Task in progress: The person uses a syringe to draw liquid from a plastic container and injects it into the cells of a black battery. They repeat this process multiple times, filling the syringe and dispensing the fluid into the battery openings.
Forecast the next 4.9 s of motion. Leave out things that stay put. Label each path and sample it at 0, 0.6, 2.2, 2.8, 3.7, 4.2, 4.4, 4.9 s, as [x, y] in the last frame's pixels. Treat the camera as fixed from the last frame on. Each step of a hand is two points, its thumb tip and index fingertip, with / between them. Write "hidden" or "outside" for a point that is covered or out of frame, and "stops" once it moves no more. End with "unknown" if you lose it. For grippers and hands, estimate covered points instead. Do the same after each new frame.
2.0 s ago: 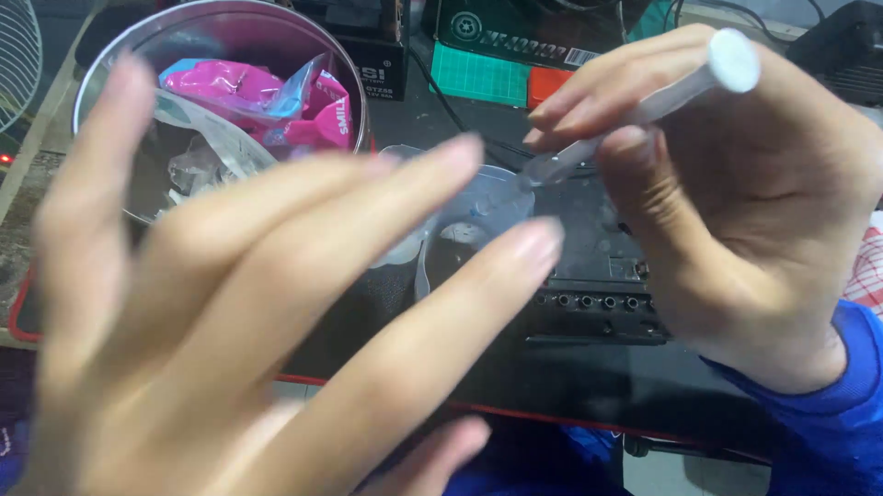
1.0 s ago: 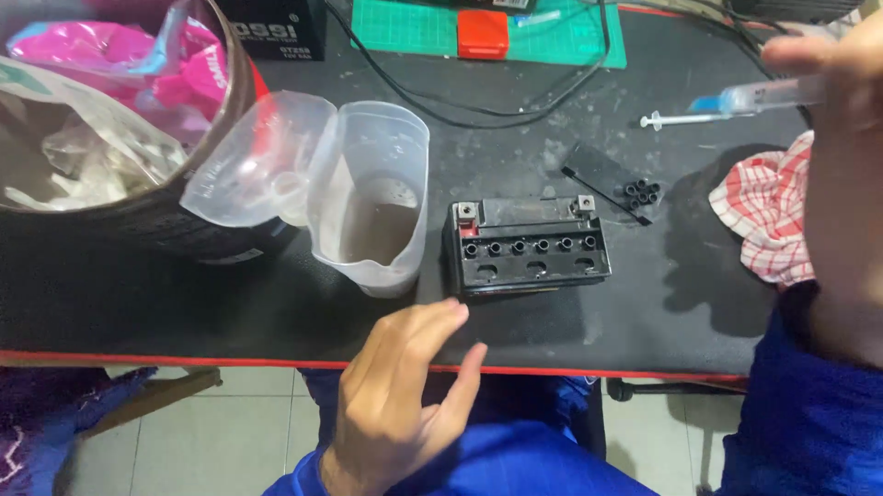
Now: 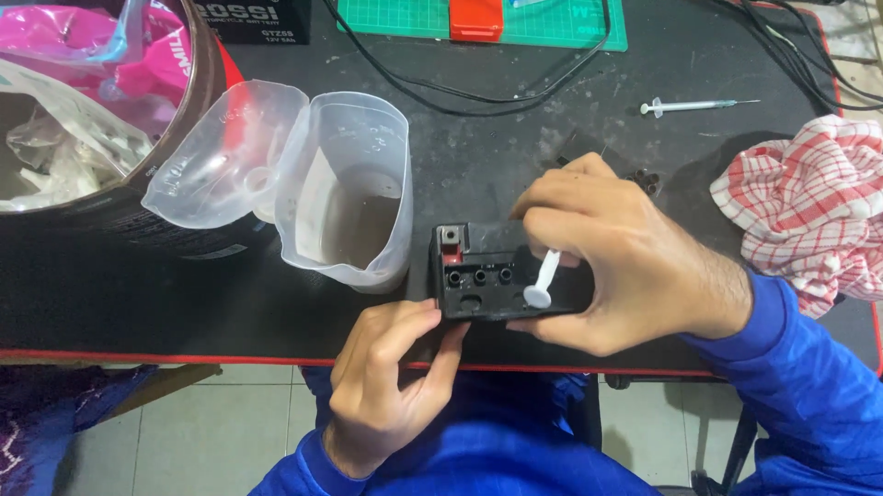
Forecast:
large syringe with white plunger and blue needle hub: [552, 262] [547, 261] hidden [618, 278] [685, 274] [649, 253] [661, 266] [663, 278]
left hand: [461, 319]/[430, 317] [429, 335]/[423, 311] [511, 317]/[427, 327] stops
right hand: [514, 316]/[576, 265] [509, 338]/[551, 275] unknown

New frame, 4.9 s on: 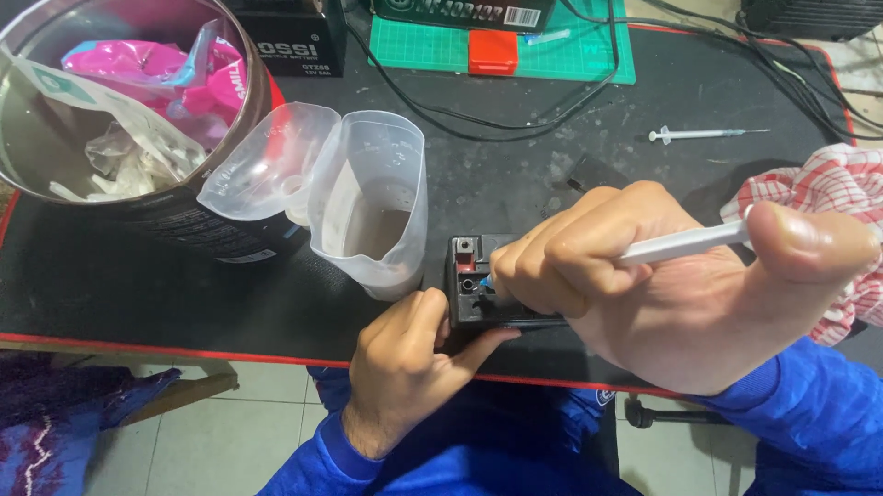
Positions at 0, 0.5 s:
right hand: [761, 237]/[649, 263] [708, 229]/[642, 256]

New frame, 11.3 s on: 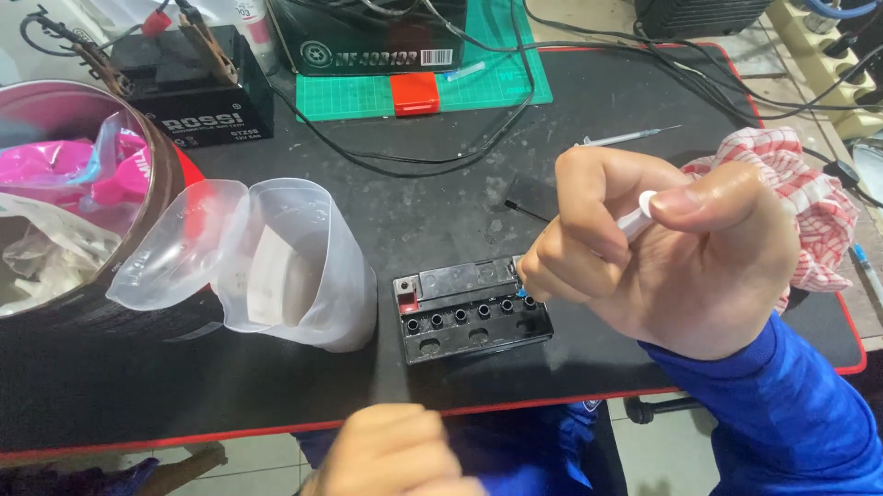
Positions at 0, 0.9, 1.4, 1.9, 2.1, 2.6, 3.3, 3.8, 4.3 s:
large syringe with white plunger and blue needle hub: [600, 238] [649, 241] [618, 248] [597, 263] [591, 260] [599, 249] [580, 261] [545, 267] [535, 285]
left hand: [464, 484]/[433, 491] [503, 472]/[489, 451] [501, 473]/[488, 450] [497, 474]/[481, 453] [498, 473]/[481, 450] [483, 461]/[474, 434] [405, 371]/[393, 382] [389, 368]/[396, 385] [392, 367]/[399, 386]
right hand: [666, 217]/[621, 250] [727, 202]/[679, 235] [690, 229]/[644, 247] [657, 246]/[635, 251] [649, 247]/[629, 246] [674, 224]/[636, 239] [656, 236]/[631, 257] [601, 255]/[586, 264] [586, 270]/[584, 266]

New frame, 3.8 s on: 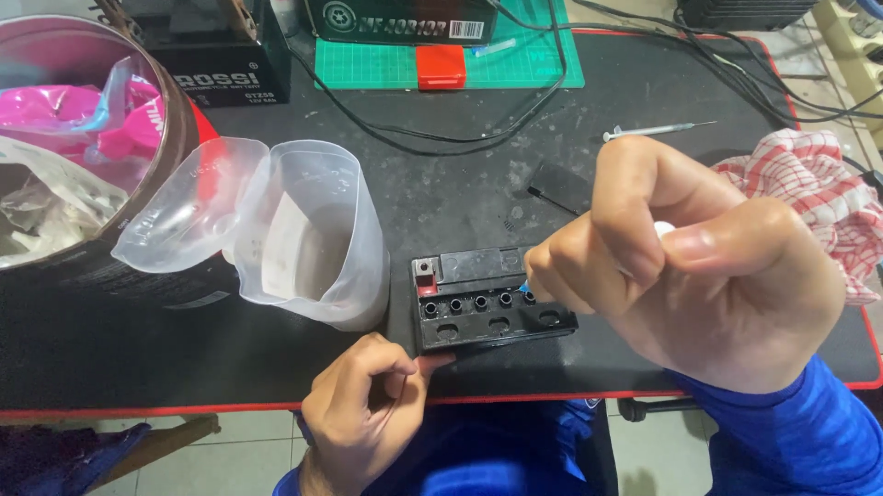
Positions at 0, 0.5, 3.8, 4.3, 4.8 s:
large syringe with white plunger and blue needle hub: [600, 259] [585, 278] [316, 173] [351, 194] [310, 178]
left hand: [398, 353]/[405, 372] [401, 353]/[409, 373] [331, 192]/[301, 184] [346, 209]/[291, 213] [321, 191]/[288, 188]
right hand: [672, 250]/[647, 259] [650, 265]/[643, 261] unknown

